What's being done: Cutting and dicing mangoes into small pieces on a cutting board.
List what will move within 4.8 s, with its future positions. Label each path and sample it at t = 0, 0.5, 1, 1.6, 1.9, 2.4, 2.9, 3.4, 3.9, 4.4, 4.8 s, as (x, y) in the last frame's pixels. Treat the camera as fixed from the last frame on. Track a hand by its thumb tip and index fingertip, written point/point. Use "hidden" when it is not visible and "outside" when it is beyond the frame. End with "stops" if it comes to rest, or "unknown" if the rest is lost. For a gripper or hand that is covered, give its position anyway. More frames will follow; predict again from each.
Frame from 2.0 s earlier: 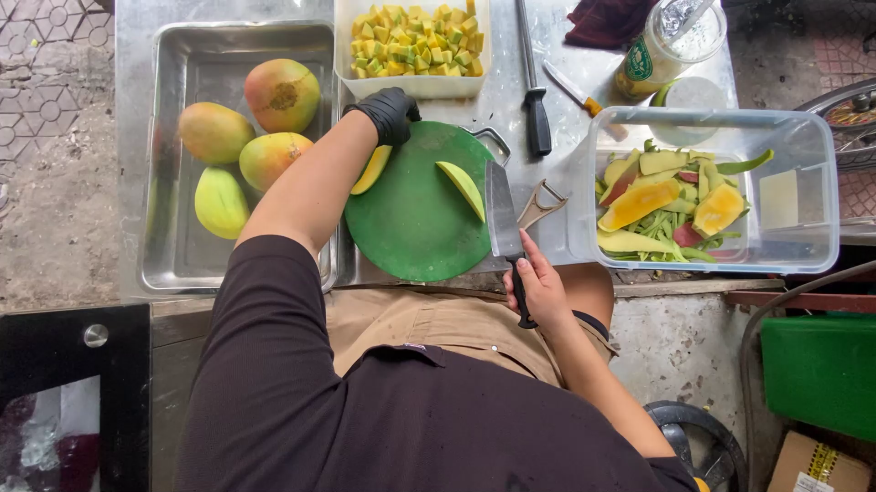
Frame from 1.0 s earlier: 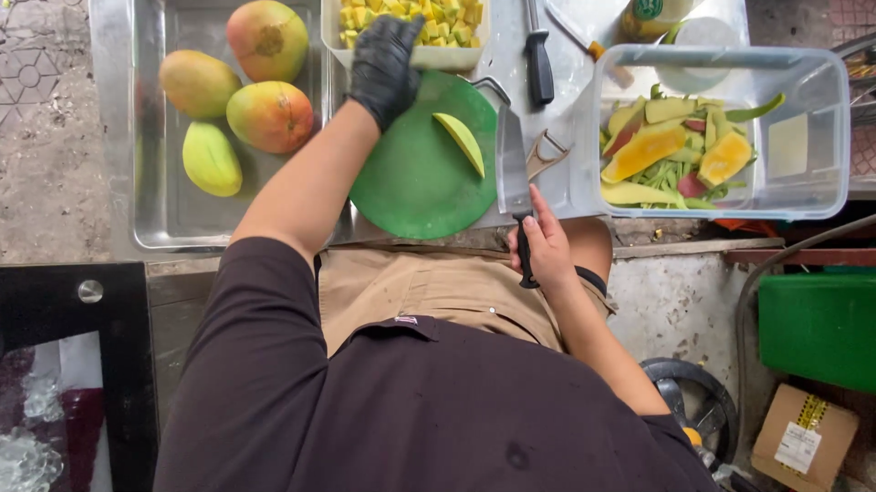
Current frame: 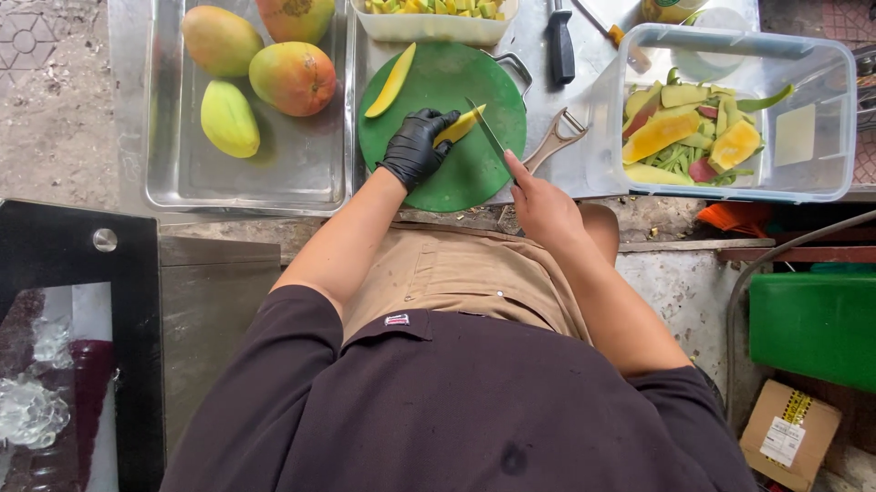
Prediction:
black-handled kitchen knife: (494, 144) (485, 139) (477, 139) (474, 141) (469, 145) (471, 138) (469, 141) (460, 148) (463, 136) (462, 153) (479, 140)
peeled mango slice: (458, 127) (449, 131) (444, 133) (445, 141) (443, 142) (442, 141) (440, 146) (443, 146) (443, 148) (442, 147) hidden
left hand: (446, 147)/(456, 114) (448, 143)/(446, 122) (444, 149)/(442, 126) (438, 162)/(436, 138) (440, 165)/(437, 140) (438, 158)/(436, 137) (441, 163)/(435, 147) (439, 159)/(434, 147) (439, 160)/(433, 148) (438, 151)/(427, 145) (488, 173)/(483, 122)
right hand: (514, 191)/(508, 149) (510, 182)/(498, 142) (501, 177)/(488, 136) (499, 175)/(484, 134) (502, 185)/(483, 144) (498, 174)/(483, 132) (493, 176)/(481, 137) (487, 181)/(472, 142) (497, 176)/(481, 137) (490, 182)/(477, 144) (512, 183)/(475, 157)

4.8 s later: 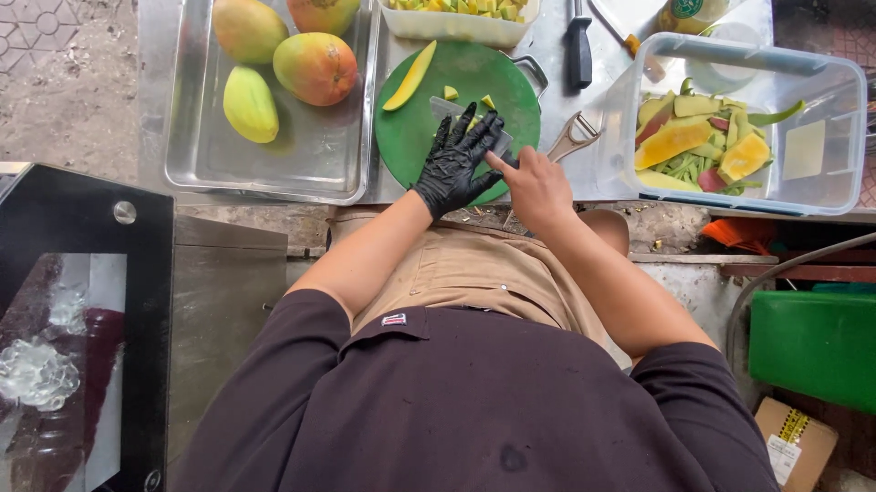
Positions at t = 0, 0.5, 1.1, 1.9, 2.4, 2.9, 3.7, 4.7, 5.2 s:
black-handled kitchen knife: (490, 138) (531, 144) (495, 178) (539, 59) (548, 106) (503, 140) (487, 139) (480, 141) (473, 153)
long yellow mango slice: (412, 78) (412, 78) (412, 78) (432, 91) (444, 99) (470, 128) (454, 134) (454, 135) (449, 141)
bunch of mango cubes: (472, 119) (476, 136) (475, 136) hidden hidden hidden hidden hidden hidden
left hand: (497, 172)/(495, 120) (482, 130)/(465, 81) (496, 148)/(476, 99) outside (431, 128)/(426, 90) (450, 148)/(463, 119) (446, 153)/(448, 127) (440, 156)/(440, 131) (438, 154)/(435, 132)
right hand: (520, 183)/(485, 155) (544, 185)/(540, 154) (500, 197)/(502, 166) (543, 96)/(553, 63) (538, 155)/(558, 118) (523, 186)/(515, 147) (515, 181)/(501, 142) (513, 181)/(496, 141) (510, 194)/(491, 157)

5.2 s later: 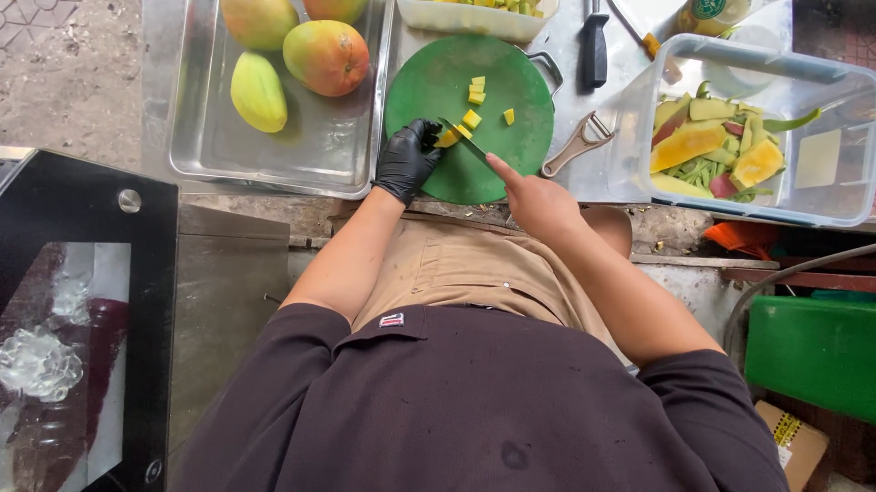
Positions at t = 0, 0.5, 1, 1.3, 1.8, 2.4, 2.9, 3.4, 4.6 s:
black-handled kitchen knife: (475, 149) (469, 149) (474, 157) (501, 143) (521, 117) (510, 151) (471, 156) (522, 45) (513, 133)
bunch of mango cubes: (476, 104) (476, 104) (476, 104) (474, 116) (470, 118) (464, 122) (454, 120) hidden hidden
left hand: (439, 149)/(436, 127) (442, 147)/(430, 135) (443, 140)/(431, 132) (454, 133)/(450, 102) (481, 166)/(474, 109) (492, 143)/(462, 82) (471, 114)/(471, 101) outside (271, 82)/(232, 60)
right hand: (511, 191)/(492, 153) (505, 189)/(487, 151) (502, 189)/(488, 153) (530, 192)/(499, 162) (541, 166)/(530, 135) (515, 189)/(524, 157) (475, 182)/(474, 151) (527, 93)/(536, 51) (523, 183)/(530, 152)

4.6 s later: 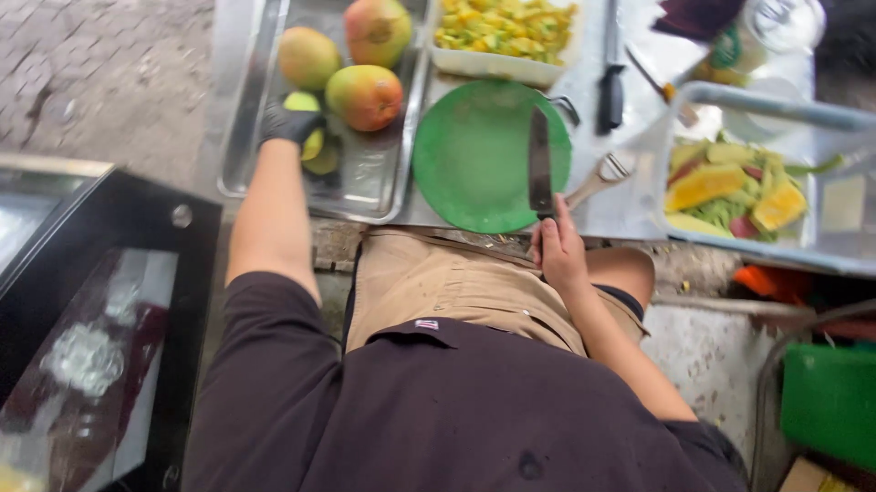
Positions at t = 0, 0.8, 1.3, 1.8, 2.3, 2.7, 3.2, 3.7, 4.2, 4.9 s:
black-handled kitchen knife: (541, 175) (568, 184) (539, 218) (518, 193) (514, 196) (519, 191) (517, 202) (521, 189) (526, 172) (527, 180)
peeled green mango: (304, 123) (511, 104) (520, 122) (532, 139) (527, 151) (519, 157) (499, 156) (494, 159) (490, 160) (480, 177)
left hand: (321, 110)/(290, 88) (466, 58)/(508, 42) (484, 90)/(509, 46) (506, 107)/(542, 97) (503, 115)/(536, 117) (501, 119)/(526, 122) (491, 112)/(525, 111) (495, 117)/(536, 122) (479, 121)/(509, 124) (478, 184)/(498, 162)
right hand: (546, 223)/(556, 194) (574, 251)/(585, 209) (562, 278)/(575, 228) (548, 256)/(542, 218) (537, 248)/(534, 211) (530, 245)/(531, 208) (527, 251)/(529, 218) (529, 236)/(530, 203) (537, 216)/(539, 185) (543, 217)/(537, 190)

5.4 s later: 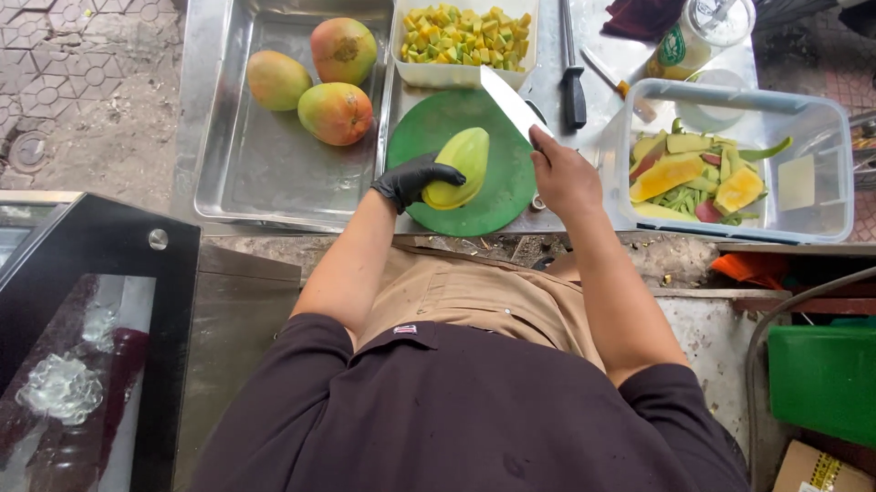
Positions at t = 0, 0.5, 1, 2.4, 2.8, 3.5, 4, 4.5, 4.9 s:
black-handled kitchen knife: (520, 115) (541, 127) (509, 144) (480, 192) (478, 189) (456, 154) (473, 177) (468, 172) (488, 173)
peeled green mango: (458, 168) (439, 108) (422, 78) (466, 125) (464, 124) (481, 127) (458, 135) (446, 136) (474, 145)
left hand: (459, 176)/(472, 161) (444, 93)/(431, 88) (398, 61)/(405, 34) (456, 81)/(492, 73) (455, 81)/(490, 69) (460, 93)/(504, 77) (446, 90)/(501, 70) (420, 104)/(454, 84) (427, 92)/(452, 85)
right hand: (535, 154)/(533, 129) (546, 177)/(554, 149) (521, 204)/(522, 174) (518, 242)/(507, 208) (516, 241)/(504, 207) (495, 210)/(489, 175) (495, 220)/(490, 187) (491, 209)/(485, 178) (509, 215)/(504, 184)

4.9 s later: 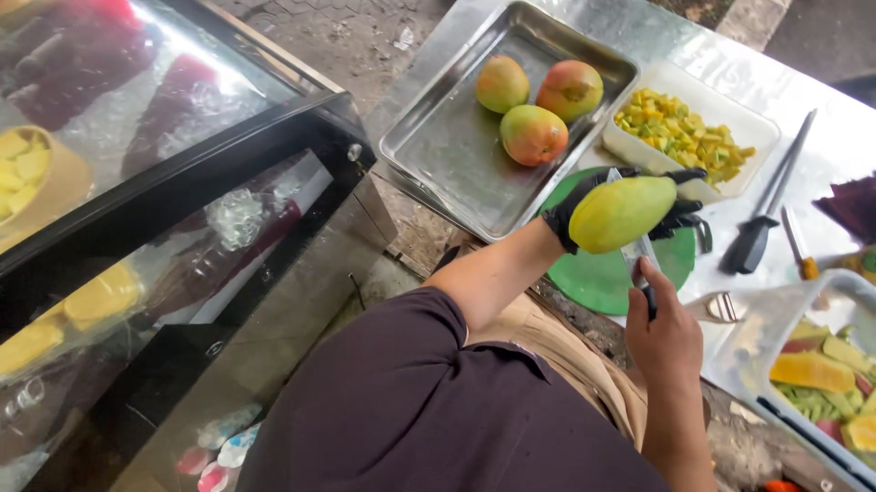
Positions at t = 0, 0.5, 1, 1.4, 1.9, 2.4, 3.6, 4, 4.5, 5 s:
black-handled kitchen knife: (635, 246) (640, 223) (675, 236) (673, 249) (685, 247) (698, 253) (817, 258) (720, 249) (631, 259) (631, 249)
peeled green mango: (621, 213) (616, 203) (639, 209) (619, 217) (622, 217) (645, 220) (632, 206) (670, 150) (642, 169) (657, 200)
yellow mango cheek: hidden hidden hidden hidden hidden hidden (669, 218) (691, 217) stops
left hand: (608, 147)/(635, 152) (639, 167)/(684, 175) (616, 181)/(649, 203) (600, 213)/(622, 225) (592, 197)/(624, 216) (623, 211)/(652, 243) (636, 244)/(635, 196) (667, 152)/(678, 155) (645, 142)/(655, 133) (664, 176)/(676, 171)
right hand: (633, 293)/(645, 264) (632, 271)/(647, 241) (665, 277)/(681, 247) (672, 292)/(684, 264) (686, 289)/(700, 261) (694, 293)/(710, 267) (767, 316)/(803, 298) (689, 315)/(711, 290) (634, 317)/(652, 286) (636, 304)/(651, 274)

